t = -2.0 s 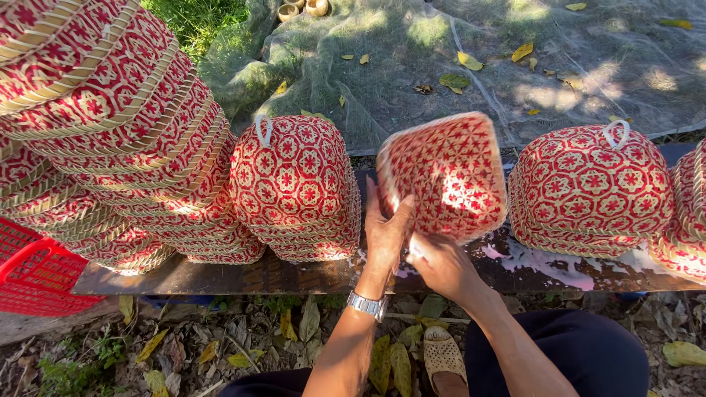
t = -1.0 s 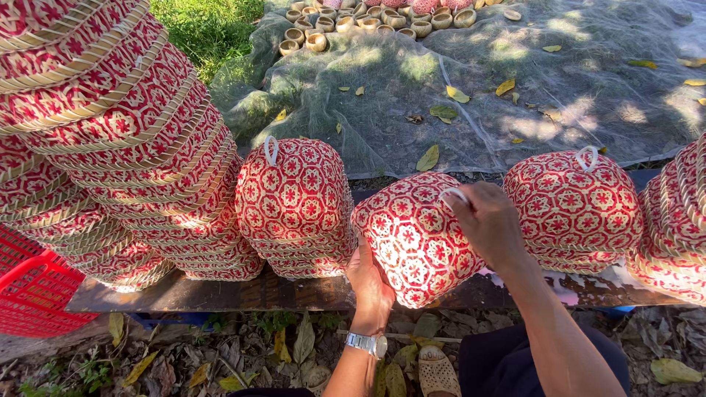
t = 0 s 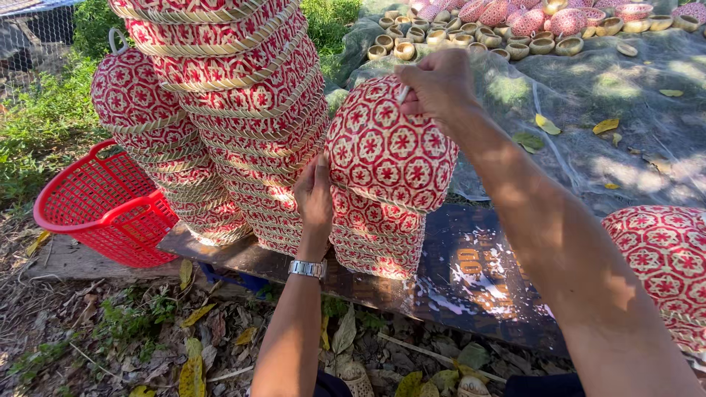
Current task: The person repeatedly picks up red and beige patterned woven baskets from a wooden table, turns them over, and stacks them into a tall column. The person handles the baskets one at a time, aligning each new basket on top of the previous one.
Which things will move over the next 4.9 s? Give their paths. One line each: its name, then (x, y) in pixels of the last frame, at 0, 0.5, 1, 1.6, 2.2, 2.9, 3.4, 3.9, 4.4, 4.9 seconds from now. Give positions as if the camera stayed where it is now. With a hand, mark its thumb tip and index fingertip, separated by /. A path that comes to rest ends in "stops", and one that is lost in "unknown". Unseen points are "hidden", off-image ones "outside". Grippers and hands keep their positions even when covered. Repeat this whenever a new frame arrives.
red and beige woven basket: (392, 143) (370, 168) (371, 168) (375, 173) stops
red and beige woven basket: (660, 259) (660, 259) (660, 259) (701, 281) (680, 213) (527, 237) (509, 249) (501, 280) (501, 280) (505, 256)
left hand: (320, 151)/(333, 167) (318, 177)/(311, 176) (337, 195)/(320, 180) (355, 215)/(326, 188) (518, 263)/(517, 254) (445, 249)/(455, 241) (464, 233)/(437, 211) (444, 269)/(447, 229) (444, 272)/(449, 230) (447, 254)/(449, 212)
right hand: (399, 69)/(405, 81) (361, 105)/(371, 123) (395, 165)/(409, 127) (684, 192)/outside outside (609, 216)/(588, 216) (477, 307)/(482, 302) (462, 318)/(468, 309) (469, 313)/(470, 281) (463, 305)/(468, 292)

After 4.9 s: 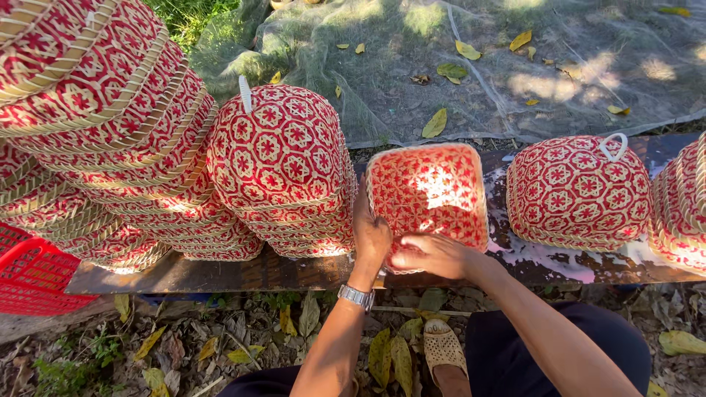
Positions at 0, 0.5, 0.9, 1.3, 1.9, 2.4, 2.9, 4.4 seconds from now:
red and beige woven basket: (427, 205) (497, 187) (455, 169) (263, 70) (259, 129) (267, 132) (272, 140) (272, 140)
red and beige woven basket: (578, 190) (578, 190) (578, 190) (578, 190) (578, 190) (578, 190) (580, 194) (486, 158)
left hand: (376, 215)/(366, 171) (396, 196)/(373, 173) (388, 204)/(360, 168) (231, 123)/(179, 95) (227, 160)/(212, 149) (248, 172)/(194, 154) (288, 190)/(236, 163) (425, 185)/(436, 184)
right hand: (403, 260)/(408, 244) (572, 148)/(564, 125) (553, 124)/(540, 117) (359, 10)/outside (302, 80)/(319, 62) (335, 118)/(341, 96) (603, 145)/(636, 156) (558, 98)/(553, 108)

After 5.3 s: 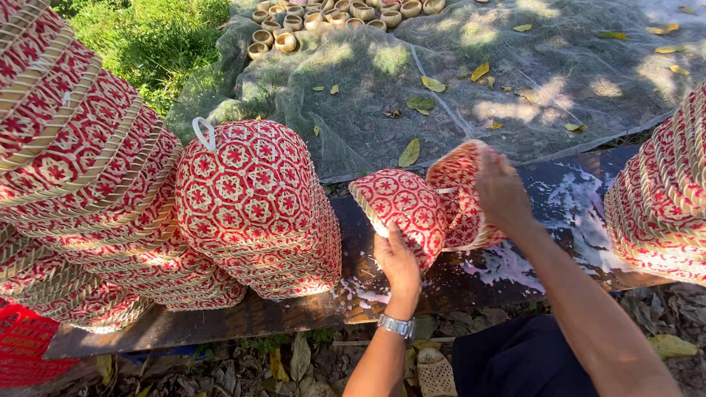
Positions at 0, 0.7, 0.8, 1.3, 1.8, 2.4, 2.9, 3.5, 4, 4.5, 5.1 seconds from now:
red and beige woven basket: (466, 196) (534, 194) (515, 205) (506, 229) (506, 229) (506, 229) (506, 229) (506, 229) (522, 235) (439, 238) (417, 235)
red and beige woven basket: (399, 215) (404, 230) (405, 233) (412, 243) (321, 134) (216, 155) (217, 162) (227, 174) stops
left hand: (392, 223)/(401, 223) (344, 249)/(357, 233) (344, 250)/(357, 235) (340, 255)/(351, 232) (241, 186)/(216, 147) (136, 172)/(127, 161) (191, 203)/(151, 167) (244, 254)/(213, 231) (384, 284)/(392, 261) (372, 247)/(394, 238) (347, 246)/(369, 229)
right hand: (474, 176)/(483, 160) (511, 234)/(487, 219) (491, 251)/(482, 232) (487, 203)/(463, 192) (428, 78)/(379, 80) (255, 92)/(266, 88) (280, 137)/(292, 111) (493, 170)/(504, 151) (527, 193)/(542, 183) (468, 192)/(460, 193) (497, 206)/(473, 192)

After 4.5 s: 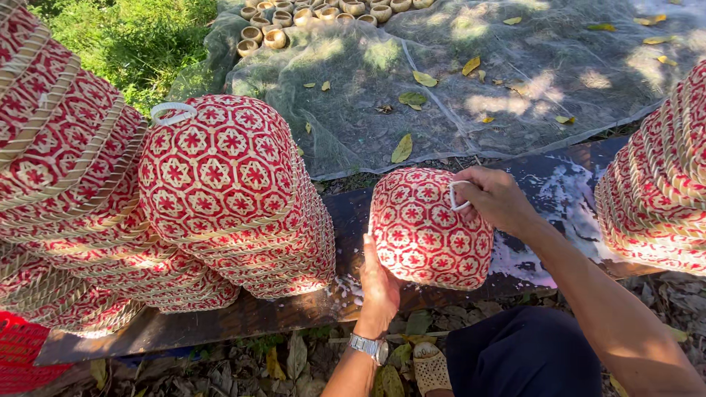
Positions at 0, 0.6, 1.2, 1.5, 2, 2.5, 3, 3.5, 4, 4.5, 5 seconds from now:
red and beige woven basket: (430, 228) (409, 226) (418, 218) (407, 241) (408, 243) (407, 245) (394, 220) (455, 192) (426, 181) (160, 86) (184, 138)
left hand: (365, 240)/(387, 231) (340, 240)/(362, 222) (371, 214)/(346, 195) (361, 247)/(355, 212) (361, 255)/(360, 214) (359, 251)/(358, 214) (350, 232)/(337, 198) (375, 242)/(359, 227) (381, 239)/(344, 198) (147, 165)/(86, 139) (165, 192)/(128, 175)
right hand: (459, 183)/(451, 184) (486, 196)/(464, 183) (400, 283)/(386, 271) (385, 281)/(389, 264) (391, 269)/(383, 237) (393, 273)/(385, 234) (391, 295)/(389, 267) (516, 176)/(500, 151) (526, 140)/(504, 118) (273, 26)/(259, 10) (252, 90)/(259, 71)

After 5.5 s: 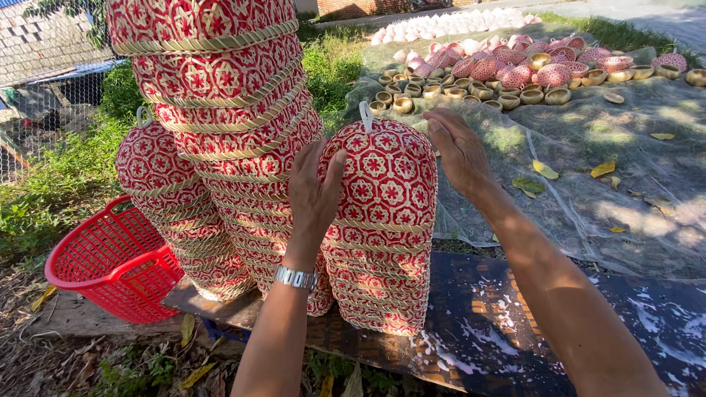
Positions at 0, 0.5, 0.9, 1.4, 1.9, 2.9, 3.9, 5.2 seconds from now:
red and beige woven basket: (378, 174) (383, 175) (372, 155) (393, 134) (308, 105) (323, 82) (370, 191) (370, 191)
left hand: (342, 159)/(321, 143) (367, 120)/(367, 113) (326, 92)/(329, 112) (289, 76)/(301, 61) (224, 153)/(242, 131) (168, 52)/(190, 60) (330, 137)/(309, 124) unknown
right hand: (434, 127)/(427, 117) (432, 182)/(435, 159) (464, 175)/(460, 162) (395, 211)/(375, 195) (264, 209)/(248, 115) (525, 138)/(378, 104) (438, 204)/(443, 176) outside

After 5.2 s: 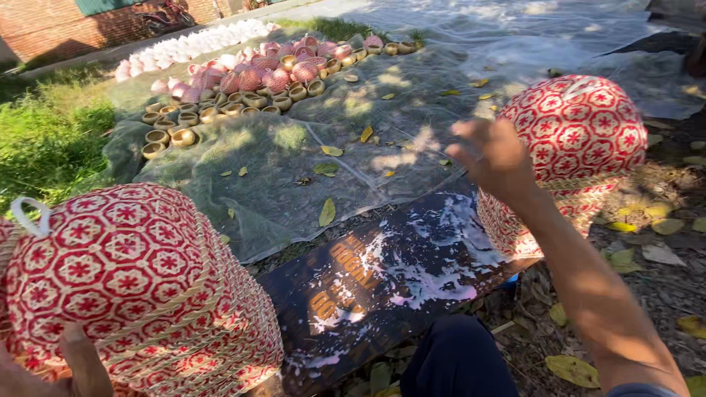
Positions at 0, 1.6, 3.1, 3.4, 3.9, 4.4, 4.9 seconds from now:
red and beige woven basket: (574, 132) (444, 101) (382, 221) stops
red and beige woven basket: hidden hidden (324, 252) (337, 242) (321, 229) (325, 270) (333, 309)
right hand: (454, 158)/(456, 137) (457, 53)/(465, 54) (373, 204)/(352, 224) (376, 201)/(362, 211) (341, 279)/(347, 260) (361, 316)/(361, 306) (373, 273)/(359, 246)

